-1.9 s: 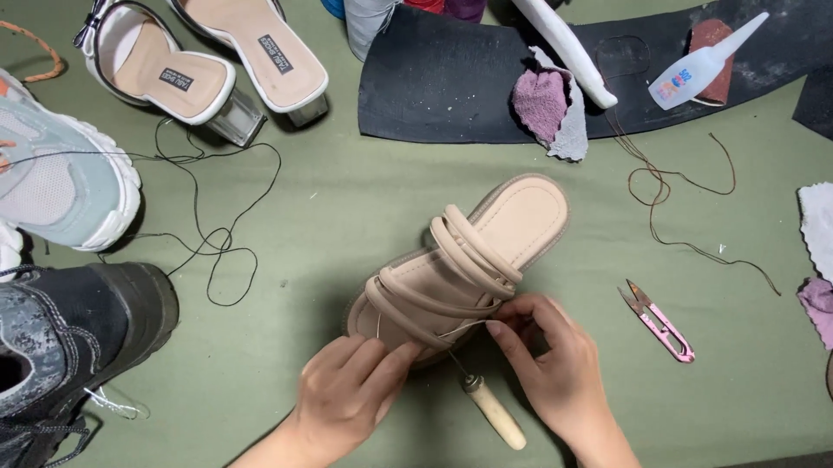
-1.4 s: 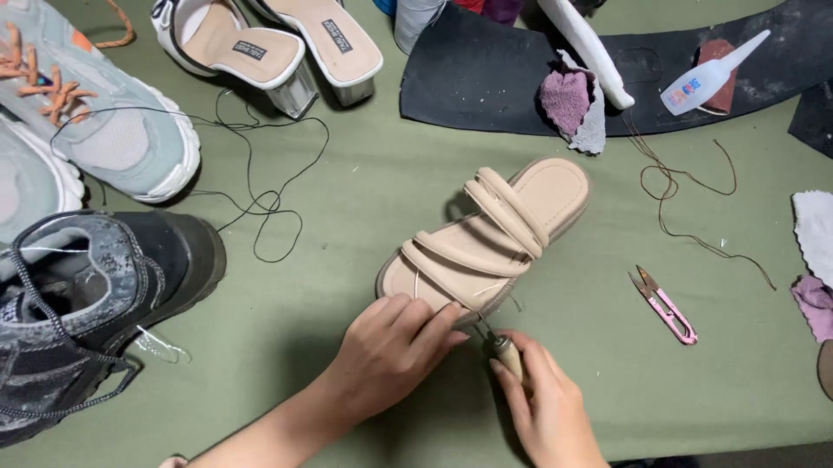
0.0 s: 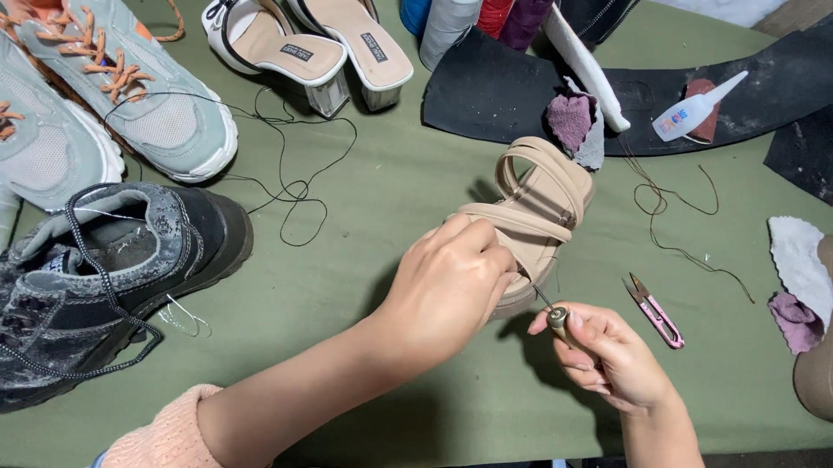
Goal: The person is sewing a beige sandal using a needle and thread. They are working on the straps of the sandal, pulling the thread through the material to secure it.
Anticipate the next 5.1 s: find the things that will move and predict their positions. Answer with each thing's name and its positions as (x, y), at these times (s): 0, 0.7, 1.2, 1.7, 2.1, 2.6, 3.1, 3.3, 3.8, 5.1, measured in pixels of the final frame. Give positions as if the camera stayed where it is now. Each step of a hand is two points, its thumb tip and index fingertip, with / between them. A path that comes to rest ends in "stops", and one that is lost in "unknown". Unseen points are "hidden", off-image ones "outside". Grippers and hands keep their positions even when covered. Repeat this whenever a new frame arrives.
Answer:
beige strappy sandal: (521, 224) (494, 227) (490, 227) (500, 203) (499, 200) (502, 205) (501, 206) (499, 204) (504, 209) (509, 206)
wooden-handled stitching awl: (561, 324) (505, 329) (516, 311) stops
white sewing thread: (553, 277) (524, 274) (508, 273) (519, 258) (528, 260) (529, 270) (520, 267) (514, 267) (520, 270) (528, 263)
left hand: (501, 267)/(485, 282) (449, 292)/(466, 281) (469, 281)/(472, 282) (488, 258)/(493, 258) (473, 260)/(486, 247) (486, 269)/(496, 266) (488, 278)/(498, 282) (486, 281)/(498, 280) (469, 263)/(479, 267) (489, 259)/(494, 262)
right hand: (571, 317)/(534, 334) (519, 319)/(490, 336) (532, 274)/(536, 268) (544, 272)/(543, 278) (557, 281)/(551, 281) (552, 284)/(545, 282) (553, 288)/(552, 279) (517, 296)/(521, 286) (514, 293)/(524, 285) (528, 272)/(540, 253)

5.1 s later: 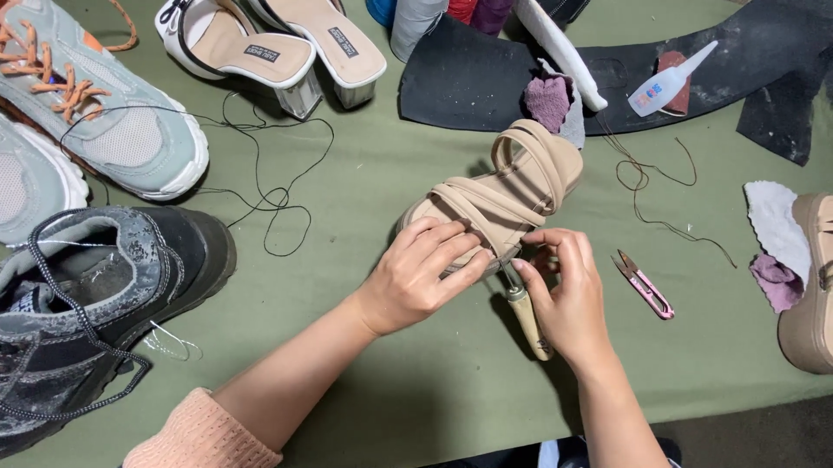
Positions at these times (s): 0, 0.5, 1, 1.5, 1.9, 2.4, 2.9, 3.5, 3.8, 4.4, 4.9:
beige strappy sandal: (497, 199) (496, 196) (495, 195) (498, 196) (498, 198) (503, 211) (518, 226) (521, 231) stops
wooden-handled stitching awl: (525, 313) (525, 313) (525, 313) (525, 313) (515, 302) (551, 355) (557, 377) (551, 381) (552, 374) (552, 373) (559, 380)
white sewing thread: (518, 251) (509, 257) (515, 261) (520, 266) (520, 266) (520, 266) (520, 266) (520, 266) (520, 266) (520, 266) (482, 286)
left hand: (481, 254)/(486, 256) (481, 260)/(483, 256) (480, 261)/(483, 253) (475, 258)/(484, 256) (477, 254)/(482, 256) (478, 268)/(477, 264) (485, 278)/(478, 274) (485, 280)/(476, 279) (485, 282)/(478, 279) (484, 282)/(477, 279) (482, 276)/(476, 273)
right hand: (519, 261)/(530, 241) (510, 265)/(525, 254) (528, 262)/(523, 267) (552, 282)/(539, 279) (517, 295)/(494, 278) (511, 306)/(497, 281) (510, 322)/(498, 304) (515, 322)/(491, 311) (510, 331)/(498, 313) (514, 339)/(501, 319) (512, 349)/(513, 326)

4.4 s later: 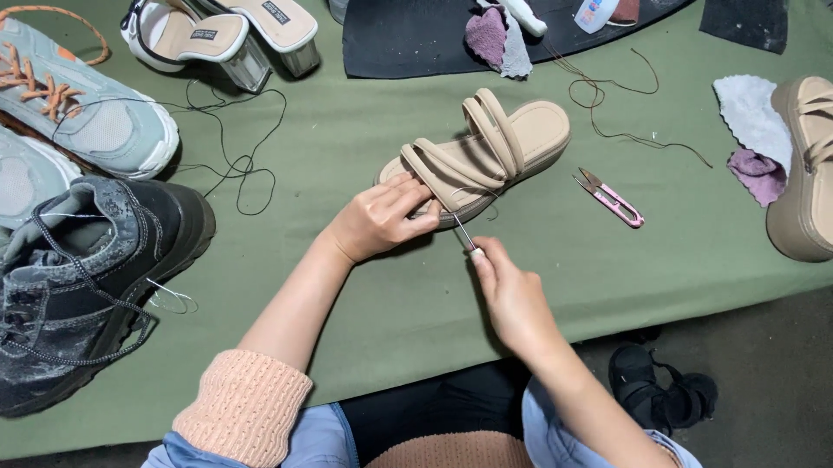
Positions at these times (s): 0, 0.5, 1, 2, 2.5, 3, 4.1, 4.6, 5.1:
beige strappy sandal: (474, 160) (474, 159) (459, 138) (460, 137) (460, 135) (460, 135) (455, 127) stops
wooden-handled stitching awl: (476, 255) (480, 261) (494, 296) (543, 244) (523, 235) (516, 234) (540, 221) stops
white sewing thread: (492, 213) (460, 227) (452, 220) (459, 234) (452, 229) (454, 223) (449, 239) stops
left hand: (440, 209)/(434, 208) (436, 202)/(432, 201) (407, 167)/(419, 172) (407, 216)/(412, 185) (422, 211)/(394, 218) (457, 229)/(455, 206) (423, 186)/(416, 189) (409, 186)/(420, 187) (412, 188)/(421, 191)
right hand: (476, 257)/(467, 245) (474, 265)/(476, 247) (497, 289)/(477, 294) (528, 243)/(516, 232) (529, 243)/(514, 224) (514, 241)/(507, 220) (452, 153)/(436, 147) (433, 167)/(439, 169) (431, 163)/(440, 166)

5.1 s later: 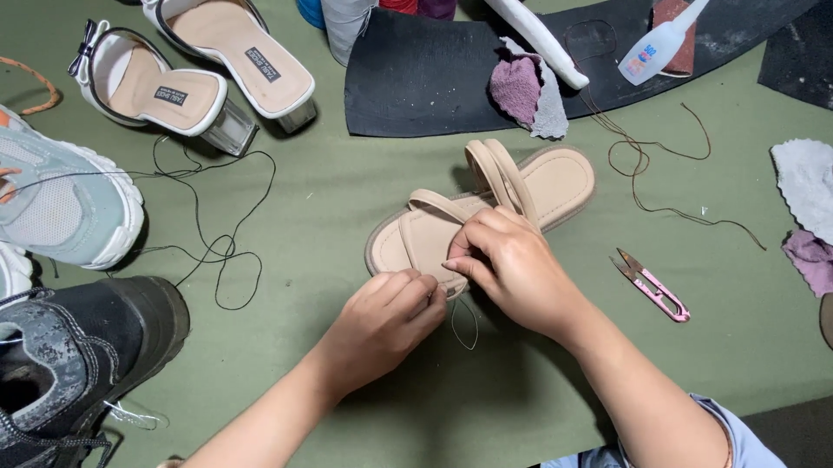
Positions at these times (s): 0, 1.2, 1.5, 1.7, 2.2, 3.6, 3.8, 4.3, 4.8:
beige strappy sandal: (478, 213) (480, 213) (476, 224) (478, 223) (478, 222) (481, 224) (482, 227) (484, 232) (478, 224)
white sewing thread: (462, 317) (465, 314) (463, 316) (460, 315) (459, 314) (461, 329) (459, 333) (467, 347) (458, 330)
left hand: (428, 298)/(437, 297) (440, 290)/(435, 294) (442, 295)/(445, 276) (443, 276)/(441, 264) (449, 258)/(441, 268) (426, 231)/(417, 242) (424, 229)/(413, 240) (444, 315)/(429, 289) (443, 303)/(431, 300)
right hand: (449, 258)/(460, 261) (452, 245)/(460, 244) (493, 298)/(497, 302) (474, 315)/(477, 303) (468, 316)/(475, 326) (467, 368)/(468, 376) (461, 367)/(463, 377) (520, 323)/(513, 306) (456, 281)/(453, 257)

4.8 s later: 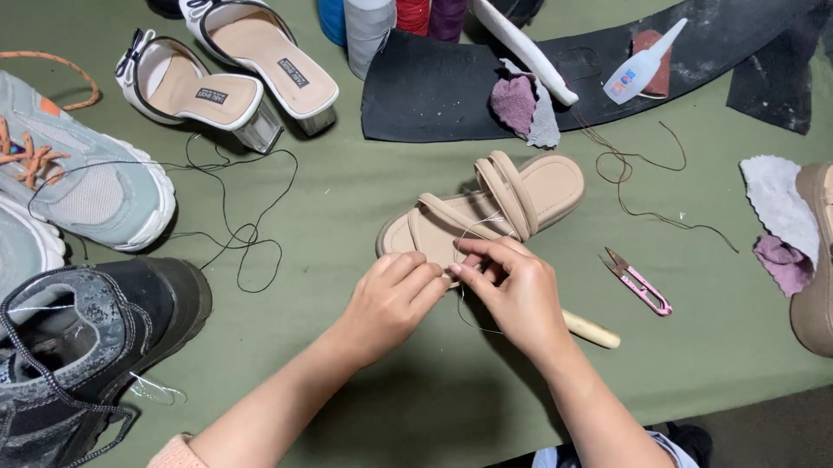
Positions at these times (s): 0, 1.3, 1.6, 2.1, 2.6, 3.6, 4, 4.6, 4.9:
wooden-handled stitching awl: (582, 328) (582, 328) (582, 328) (575, 327) (518, 335) (494, 318) (489, 319) (479, 310) (476, 305)
white sewing thread: (463, 309) (470, 290) (479, 297) stops
left hand: (450, 285)/(438, 285) (449, 281)/(446, 273) (456, 279)/(434, 269) (453, 288)/(446, 264) (441, 281)/(460, 257) (440, 288)/(445, 257) (444, 284)/(443, 260) (443, 283)/(440, 264) (440, 281)/(437, 267)
right hand: (461, 269)/(458, 248) (475, 260)/(476, 265) (544, 298)/(561, 269) (564, 327)/(574, 321) (506, 335)/(501, 307) (496, 336)/(489, 302) (521, 357)/(487, 304) (506, 344)/(480, 294) (495, 341)/(480, 294)

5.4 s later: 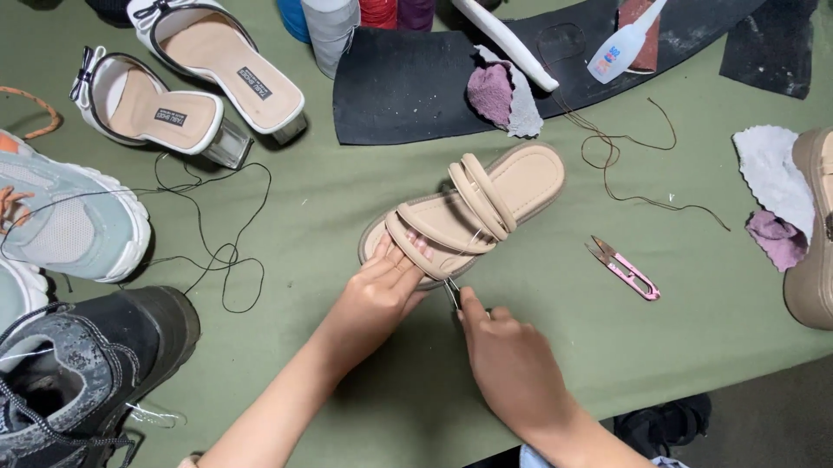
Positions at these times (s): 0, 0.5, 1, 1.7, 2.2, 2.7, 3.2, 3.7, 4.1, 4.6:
beige strappy sandal: (463, 218) (474, 242) (474, 251) (485, 228) (445, 224) (440, 224) (434, 226) (431, 208) (426, 207) (423, 207)
wooden-handled stitching awl: (466, 311) (480, 336) (481, 347) (476, 361) (468, 338) (477, 331) (478, 345) (465, 332) (466, 330) (483, 325)
left hand: (423, 284)/(424, 270) (420, 291)/(431, 272) (414, 312)/(433, 282) (418, 320)/(429, 300) (422, 300)/(417, 284) (420, 310)/(416, 279) (402, 300)/(417, 276) (397, 281)/(410, 266) (399, 278)/(407, 264) (406, 276)/(406, 270)
right hand: (466, 320)/(469, 293) (483, 347)/(473, 315) (480, 352)/(478, 325) (469, 366)/(471, 339) (463, 340)/(460, 311) (490, 341)/(468, 309) (465, 348)/(463, 325) (458, 334)/(457, 311) (467, 334)/(451, 332) (476, 333)/(463, 325)

